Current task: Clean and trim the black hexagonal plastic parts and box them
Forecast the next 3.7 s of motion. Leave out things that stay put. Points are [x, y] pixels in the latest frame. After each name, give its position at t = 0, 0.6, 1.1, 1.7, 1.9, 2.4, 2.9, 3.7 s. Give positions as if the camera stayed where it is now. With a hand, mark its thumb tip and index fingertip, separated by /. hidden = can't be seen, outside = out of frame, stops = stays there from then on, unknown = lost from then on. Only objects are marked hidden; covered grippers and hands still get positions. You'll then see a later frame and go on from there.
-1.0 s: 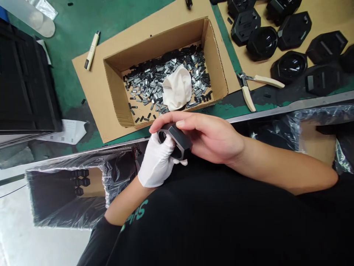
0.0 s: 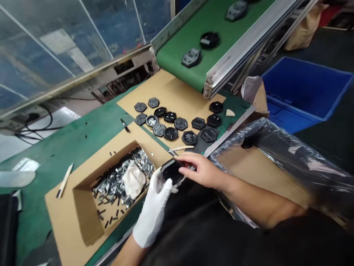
black hexagonal plastic part: [172, 172] [204, 110] stops
black hexagonal plastic part: [191, 58] [191, 58] [186, 59] [126, 207] [122, 214] [117, 219] [114, 211] [112, 203]
left hand: [171, 176]/[167, 168] [158, 172]/[160, 173] [155, 184]/[158, 184] [108, 198]/[125, 181] unknown
right hand: [177, 167]/[172, 159] [194, 110]/[191, 111] [181, 70]/[188, 56] [137, 225]/[108, 207] [132, 236]/[115, 195] [126, 248]/[111, 202] [122, 237]/[107, 194] [120, 225]/[107, 186]

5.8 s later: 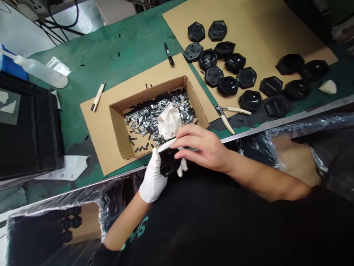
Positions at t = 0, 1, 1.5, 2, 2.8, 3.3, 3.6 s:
black hexagonal plastic part: [169, 157] [147, 147] [139, 150] [144, 150] [128, 140] [135, 144] [136, 150]
cream-handled cutting pliers: [226, 115] [172, 148] [160, 148] [167, 149] [221, 107] [221, 113] [222, 116]
white wiping cloth: [169, 121] [169, 121] [169, 121] [169, 121] [169, 121] [161, 101] [136, 135]
left hand: [151, 143]/[170, 142] [117, 138]/[141, 131] [111, 142]/[136, 133] [118, 139]/[143, 133] [133, 137]/[136, 129] [107, 126]/[137, 127] [110, 130]/[134, 121]
right hand: [180, 149]/[176, 143] [178, 163]/[165, 140] [160, 162]/[145, 140] [163, 161]/[149, 140] [208, 115]/[212, 93] [164, 109]/[162, 110] [145, 149]/[137, 158]

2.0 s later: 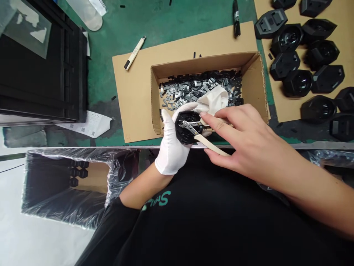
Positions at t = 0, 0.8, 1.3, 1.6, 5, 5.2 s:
black hexagonal plastic part: [189, 127] [168, 110] [181, 117] [177, 124] hidden [188, 166]
cream-handled cutting pliers: [200, 134] [279, 104] [275, 111] [273, 114] stops
white wiping cloth: [213, 100] [213, 100] [227, 72] [177, 107] [210, 90] [210, 90]
left hand: [162, 105]/[195, 106] [174, 108]/[182, 99] [154, 84]/[191, 96] [156, 91]/[185, 88] unknown
right hand: [205, 146]/[198, 117] [276, 108]/[295, 81] [233, 84]/[225, 85] [191, 127]/[173, 134] unknown

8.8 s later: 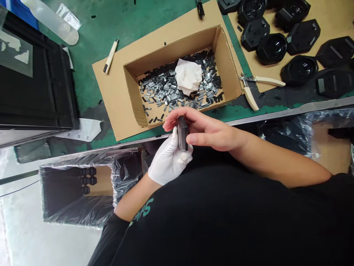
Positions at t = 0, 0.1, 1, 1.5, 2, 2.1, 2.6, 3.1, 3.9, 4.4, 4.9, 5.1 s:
black hexagonal plastic part: [183, 134] [183, 133] [186, 144] [176, 128] [177, 128] [177, 128] [181, 132] [181, 135] [168, 154] [147, 148] [112, 164] [104, 170]
left hand: [182, 128]/[181, 132] [181, 128]/[182, 132] [188, 130]/[179, 131] [177, 125]/[178, 123] [180, 126]/[177, 124] [181, 126]/[178, 124] [184, 125]/[180, 129] [183, 127]/[183, 132] unknown
right hand: [186, 145]/[169, 123] [187, 142]/[169, 122] [191, 143]/[167, 131] [183, 147]/[162, 108] [183, 146]/[161, 110] [182, 146]/[162, 111] [180, 122]/[173, 123] [181, 159]/[171, 125] [172, 154]/[164, 148] [142, 129]/[139, 131] [110, 158]/[105, 149] [101, 166]/[96, 157]

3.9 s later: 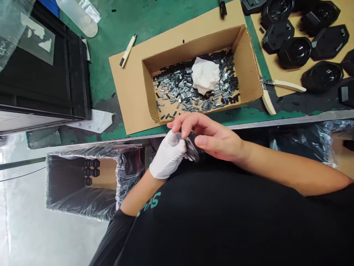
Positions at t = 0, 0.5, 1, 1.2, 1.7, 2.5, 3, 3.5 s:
black hexagonal plastic part: [191, 147] [163, 141] [124, 155] [116, 161] [94, 179] [95, 173] [115, 164] [132, 155]
right hand: [196, 147]/[186, 141] [162, 121]/[156, 124] [124, 148]/[119, 140] [114, 156]/[109, 147] [99, 173]/[89, 169] [101, 173]/[87, 173] [120, 165]/[107, 161] [144, 156]/[127, 151]

